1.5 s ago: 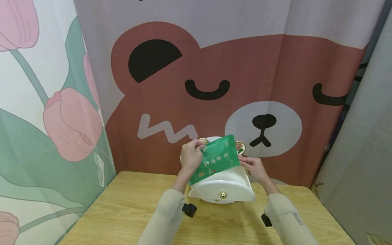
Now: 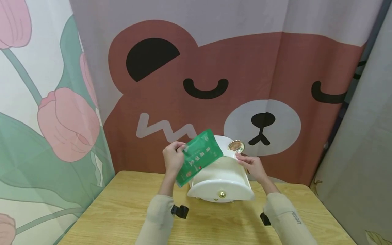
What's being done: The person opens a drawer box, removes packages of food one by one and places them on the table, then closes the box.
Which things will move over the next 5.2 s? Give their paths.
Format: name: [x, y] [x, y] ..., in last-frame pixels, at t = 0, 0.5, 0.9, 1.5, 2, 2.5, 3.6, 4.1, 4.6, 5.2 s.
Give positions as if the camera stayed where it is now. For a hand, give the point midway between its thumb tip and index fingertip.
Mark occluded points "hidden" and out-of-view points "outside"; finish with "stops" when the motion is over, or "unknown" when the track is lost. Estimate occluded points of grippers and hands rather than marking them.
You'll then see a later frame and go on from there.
green food packet: [199, 157] [195, 157] [191, 158] [185, 159] [181, 160] [179, 161] [175, 166] [176, 170] [177, 175] [179, 181]
left hand: [186, 145] [182, 146] [177, 147] [170, 150] [166, 152] [164, 153] [163, 161] [165, 165] [167, 170] [169, 175]

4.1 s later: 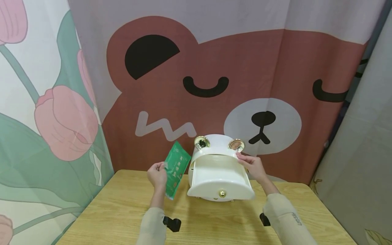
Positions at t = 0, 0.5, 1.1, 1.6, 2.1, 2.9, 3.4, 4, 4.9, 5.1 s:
green food packet: [176, 169] [177, 174] [178, 180] [179, 184] [179, 187] [180, 190] [179, 192] [176, 194] [173, 196] [172, 196]
left hand: [165, 164] [167, 169] [169, 174] [170, 177] [171, 180] [173, 183] [171, 185] [167, 189] [161, 193] [160, 194]

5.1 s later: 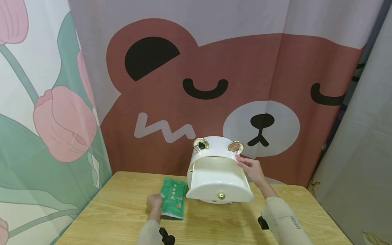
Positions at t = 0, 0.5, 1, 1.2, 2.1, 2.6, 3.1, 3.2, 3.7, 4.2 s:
left hand: [159, 196] [159, 195] [159, 195] [160, 194] [165, 184] [170, 180] [175, 180] [175, 179] [178, 179] [181, 181]

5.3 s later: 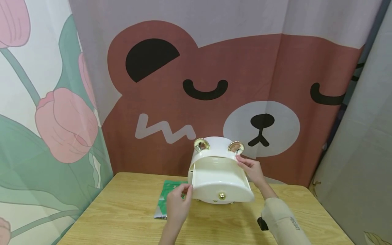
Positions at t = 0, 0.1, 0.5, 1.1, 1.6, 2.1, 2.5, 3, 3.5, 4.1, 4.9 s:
left hand: [194, 187] [195, 188] [200, 190] [208, 192] [215, 194] [220, 196] [222, 197] [225, 199] [225, 197] [224, 195] [223, 192]

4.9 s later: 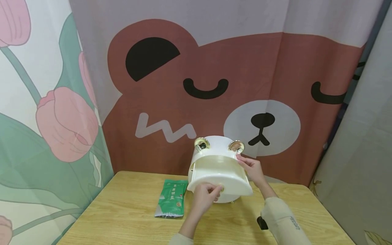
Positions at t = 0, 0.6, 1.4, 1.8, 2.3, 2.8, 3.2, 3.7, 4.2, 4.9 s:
white top drawer with gold knob: [220, 180] [219, 179] [220, 176] [219, 174] [219, 173] [219, 170] [219, 170] [219, 169] stops
left hand: [224, 191] [223, 188] [222, 184] [222, 181] [222, 179] [221, 177] [221, 176] [221, 173] stops

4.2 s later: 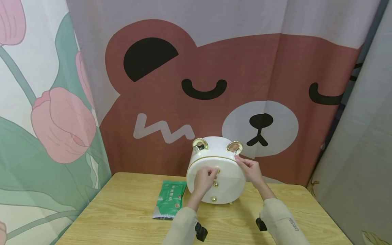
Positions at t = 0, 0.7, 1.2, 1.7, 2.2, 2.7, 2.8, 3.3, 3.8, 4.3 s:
left hand: [219, 173] [220, 172] [220, 171] [219, 172] [217, 172] [215, 176] [215, 176] [213, 179] [214, 182] [216, 186]

